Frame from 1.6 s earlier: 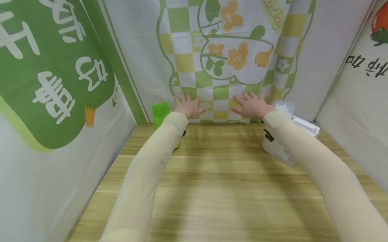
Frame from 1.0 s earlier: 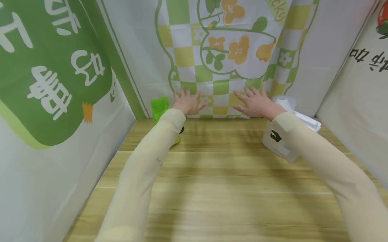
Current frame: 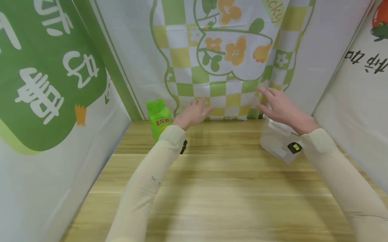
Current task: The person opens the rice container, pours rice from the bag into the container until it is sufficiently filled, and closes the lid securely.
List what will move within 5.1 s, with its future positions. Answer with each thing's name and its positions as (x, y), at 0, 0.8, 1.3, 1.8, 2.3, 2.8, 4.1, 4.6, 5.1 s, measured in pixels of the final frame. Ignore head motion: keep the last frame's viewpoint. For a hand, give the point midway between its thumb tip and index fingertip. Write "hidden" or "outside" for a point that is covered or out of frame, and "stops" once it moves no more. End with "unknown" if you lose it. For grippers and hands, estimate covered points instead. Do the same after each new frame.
clear plastic rice container: (281, 141) (281, 141) (281, 141) (279, 141) (269, 143) (254, 146) (221, 150) (217, 151) (217, 151)
white latching lid with measuring cup: (280, 120) (280, 120) (280, 120) (277, 121) (268, 122) (247, 126) (214, 130) stops
left hand: (204, 103) (212, 108) (216, 113) (224, 116) (231, 118) (225, 123) (202, 139) stops
right hand: (251, 98) (275, 104) (285, 112) (286, 123) (278, 123) (260, 124) (224, 127) stops

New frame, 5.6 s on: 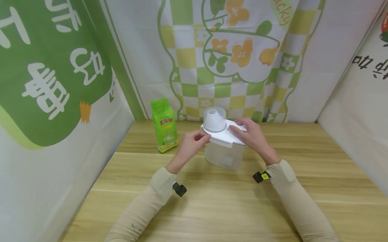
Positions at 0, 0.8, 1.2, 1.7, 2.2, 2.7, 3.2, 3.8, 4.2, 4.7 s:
right hand: (227, 127) (226, 128) (226, 128) (226, 128) (226, 128) (226, 128) (225, 128) (227, 129) (227, 134) (226, 137)

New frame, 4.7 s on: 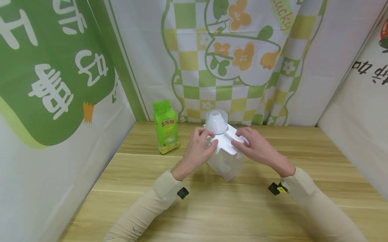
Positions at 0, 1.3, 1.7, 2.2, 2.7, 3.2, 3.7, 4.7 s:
left hand: (210, 139) (207, 134) (210, 136) (215, 135) (222, 137) (224, 141) stops
right hand: (227, 139) (233, 147) (237, 146) (236, 149) stops

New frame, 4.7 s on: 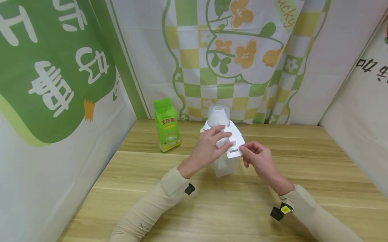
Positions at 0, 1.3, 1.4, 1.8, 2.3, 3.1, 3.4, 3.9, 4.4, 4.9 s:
left hand: (226, 140) (221, 136) (221, 137) (220, 138) (220, 141) (218, 143) (215, 141) (212, 134) (214, 135) (214, 137)
right hand: (234, 148) (231, 147) (233, 145) (237, 134) (240, 128) (238, 132) (237, 135) (235, 137) stops

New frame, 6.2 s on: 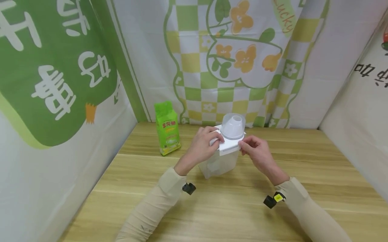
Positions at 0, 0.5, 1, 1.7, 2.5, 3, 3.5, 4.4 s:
left hand: (214, 142) (214, 142) (212, 141) (210, 137) (202, 124) (196, 129) (197, 133) (197, 134)
right hand: (233, 143) (234, 143) (233, 149) (243, 136) (238, 138) stops

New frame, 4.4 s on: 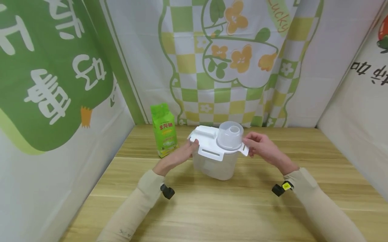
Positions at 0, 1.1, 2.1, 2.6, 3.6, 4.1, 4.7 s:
white latching lid with measuring cup: (218, 140) (217, 140) (216, 141) (221, 134) (258, 130) (267, 137) (270, 143)
left hand: (194, 135) (202, 145) (201, 147) (198, 143) (198, 145) stops
right hand: (236, 141) (227, 131) (221, 129) (230, 123) (266, 120) (271, 126) (271, 132)

